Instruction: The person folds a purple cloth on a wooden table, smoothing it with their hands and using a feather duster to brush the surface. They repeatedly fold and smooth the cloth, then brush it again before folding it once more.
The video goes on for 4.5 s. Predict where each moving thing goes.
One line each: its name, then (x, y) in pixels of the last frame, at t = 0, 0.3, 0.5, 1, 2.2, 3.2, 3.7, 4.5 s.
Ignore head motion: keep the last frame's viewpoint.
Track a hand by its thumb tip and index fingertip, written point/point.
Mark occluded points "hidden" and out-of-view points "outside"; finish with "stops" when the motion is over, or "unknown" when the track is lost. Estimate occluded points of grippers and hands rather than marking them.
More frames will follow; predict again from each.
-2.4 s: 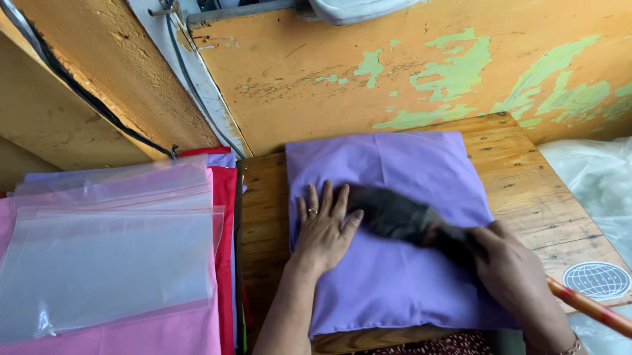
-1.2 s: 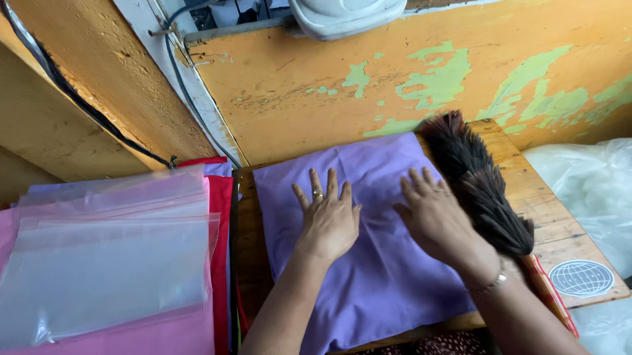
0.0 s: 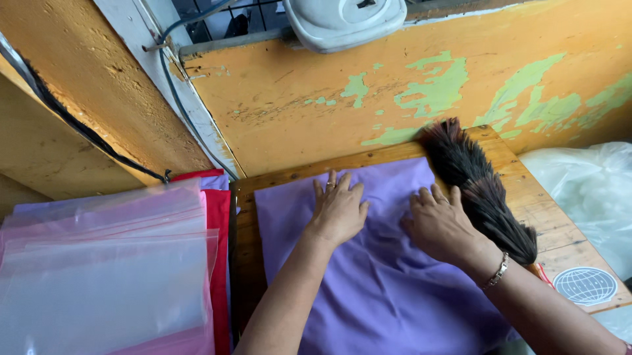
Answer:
purple cloth-covered cushion: (367, 261) (365, 257) (363, 257) (365, 257) (366, 254) (370, 256) stops
left hand: (367, 206)/(362, 187) (370, 209)/(366, 186) (368, 211)/(367, 189) (368, 210)/(366, 189) (367, 210)/(366, 186) (348, 216)/(330, 191) (356, 210)/(347, 198) (336, 201)/(312, 181)
right hand: (401, 221)/(412, 198) (375, 201)/(380, 183) (380, 211)/(379, 187) (372, 207)/(363, 188) (376, 221)/(369, 196) (384, 225)/(376, 188) stops

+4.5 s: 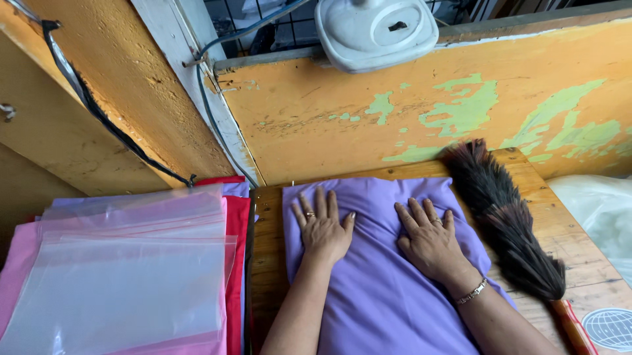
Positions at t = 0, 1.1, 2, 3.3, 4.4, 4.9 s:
purple cloth-covered cushion: (387, 271) (390, 270) (387, 271) (395, 271) (401, 260) (407, 248)
left hand: (353, 215)/(330, 193) (373, 235)/(368, 209) (373, 234)/(364, 207) (381, 254)/(369, 221) (380, 305)/(370, 292) (380, 321)/(379, 313)
right hand: (402, 241)/(396, 205) (411, 206)/(426, 188) (389, 238)/(390, 211) (390, 308)/(388, 269) (394, 341)/(377, 318) (398, 303)/(388, 282)

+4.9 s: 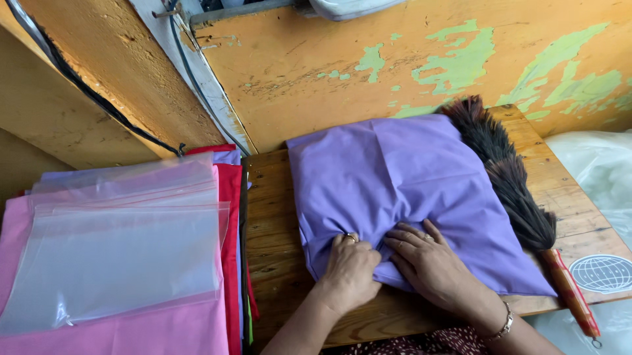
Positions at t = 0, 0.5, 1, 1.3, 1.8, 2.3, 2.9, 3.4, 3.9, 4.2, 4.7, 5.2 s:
purple cloth-covered cushion: (400, 207) (397, 206) (392, 212) (393, 216) (391, 220) (391, 221) (389, 222) (390, 222) (383, 226) stops
left hand: (374, 277)/(374, 270) (380, 253)/(354, 274) (363, 215)/(361, 219) (371, 232)/(370, 223) (359, 225)/(352, 237) (359, 224)/(363, 219) (364, 222)/(366, 213) (366, 231)/(360, 222) (383, 270)/(373, 238) (378, 258)/(361, 236) (389, 207)/(372, 183) (378, 217)/(373, 185)
right hand: (392, 259)/(382, 240) (398, 255)/(393, 224) (382, 283)/(389, 286) (378, 308)/(373, 290) (379, 255)/(382, 257) (347, 299)/(335, 284) (340, 320)/(329, 312) (350, 277)/(346, 278) (394, 280)/(391, 231) (414, 220)/(418, 193) (393, 196)/(390, 173) (402, 190)/(392, 173)

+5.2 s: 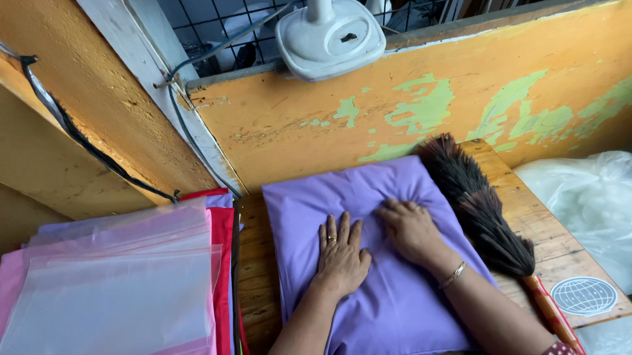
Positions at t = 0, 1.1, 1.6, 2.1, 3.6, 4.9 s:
purple cloth-covered cushion: (367, 258) (365, 262) (366, 258) (366, 260) (356, 275) (355, 275)
left hand: (365, 252)/(358, 221) (367, 251)/(358, 223) (366, 253)/(359, 221) (369, 254)/(361, 223) (377, 248)/(381, 224) (356, 238)/(340, 208)
right hand: (386, 224)/(375, 208) (374, 222)/(369, 206) (362, 216)/(358, 196) (370, 209)/(369, 189) (393, 203)/(405, 190) (372, 259)/(373, 229)

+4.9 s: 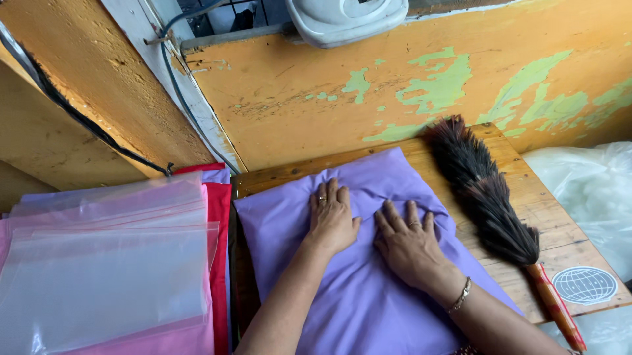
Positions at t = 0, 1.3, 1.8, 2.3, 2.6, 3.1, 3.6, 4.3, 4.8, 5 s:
purple cloth-covered cushion: (357, 256) (362, 217) (361, 216) (361, 215) (360, 215) (360, 214) (357, 213) (357, 220) (364, 221) (365, 224)
left hand: (359, 220)/(344, 188) (371, 222)/(360, 196) (370, 221)/(361, 196) (369, 222)/(361, 196) (370, 221)/(360, 197) (370, 222)/(361, 196) (368, 221)/(361, 197) (373, 221)/(363, 198) (373, 234)/(360, 204) (378, 237)/(361, 205)
right hand: (375, 242)/(377, 211) (356, 295)/(346, 286) (347, 286)/(338, 272) (331, 290)/(315, 280) (336, 282)/(326, 256) (370, 301)/(364, 285) (355, 275)/(357, 265) (330, 299)/(321, 300) (392, 241)/(400, 213) (381, 215)/(380, 193)

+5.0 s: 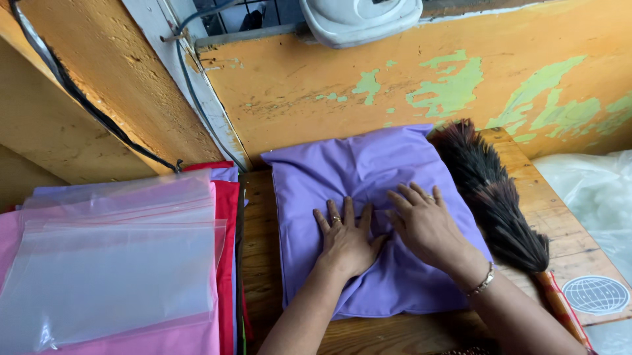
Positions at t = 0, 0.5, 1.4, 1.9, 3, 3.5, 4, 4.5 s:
purple cloth-covered cushion: (371, 225) (367, 223) (371, 260) (369, 259) (372, 252) (374, 254) (371, 255) (367, 254)
left hand: (384, 238)/(368, 206) (384, 240)/(364, 205) (360, 216)/(351, 215) (351, 203)/(331, 181) (348, 208)/(340, 182) (351, 211)/(341, 185) stops
right hand: (388, 216)/(387, 194) (369, 206)/(370, 172) (401, 216)/(395, 193) (366, 229)/(361, 200) (334, 307)/(325, 266) outside/(318, 302) (345, 303)/(328, 269) (372, 216)/(372, 187)

